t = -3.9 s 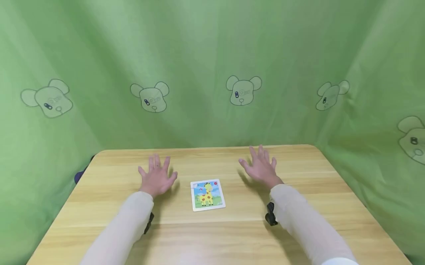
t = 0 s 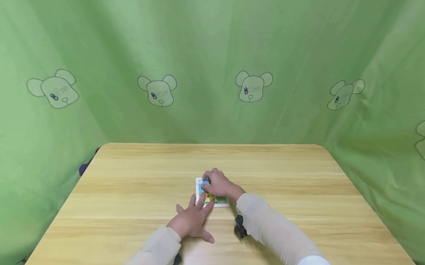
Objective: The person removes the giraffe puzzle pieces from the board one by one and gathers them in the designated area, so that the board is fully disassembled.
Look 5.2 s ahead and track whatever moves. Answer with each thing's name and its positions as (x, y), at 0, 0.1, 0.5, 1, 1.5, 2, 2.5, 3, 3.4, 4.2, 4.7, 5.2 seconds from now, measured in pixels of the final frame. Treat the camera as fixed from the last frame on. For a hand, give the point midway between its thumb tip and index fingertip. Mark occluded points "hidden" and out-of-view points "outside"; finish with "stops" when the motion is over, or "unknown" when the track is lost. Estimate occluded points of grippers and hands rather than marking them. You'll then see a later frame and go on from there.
blue and white sky puzzle piece: (204, 183) (204, 183) (204, 183) (204, 183) (204, 183) (204, 183) (205, 182) (204, 182) (204, 182) (205, 181) (211, 180) (222, 180)
right hand: (213, 181) (213, 181) (212, 183) (212, 182) (212, 182) (212, 181) (212, 181) (212, 180) (212, 180) (213, 179) (219, 178) (229, 178)

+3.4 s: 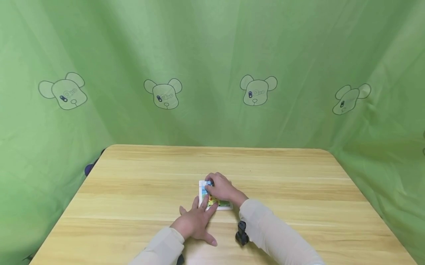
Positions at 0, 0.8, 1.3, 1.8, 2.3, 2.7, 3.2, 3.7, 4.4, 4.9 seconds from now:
blue and white sky puzzle piece: (208, 184) (209, 183) (215, 183) (226, 183) (237, 185) (245, 187) stops
right hand: (216, 183) (217, 181) (222, 181) (233, 181) (246, 183) (254, 184) (257, 183) (261, 180) (265, 180) (262, 176)

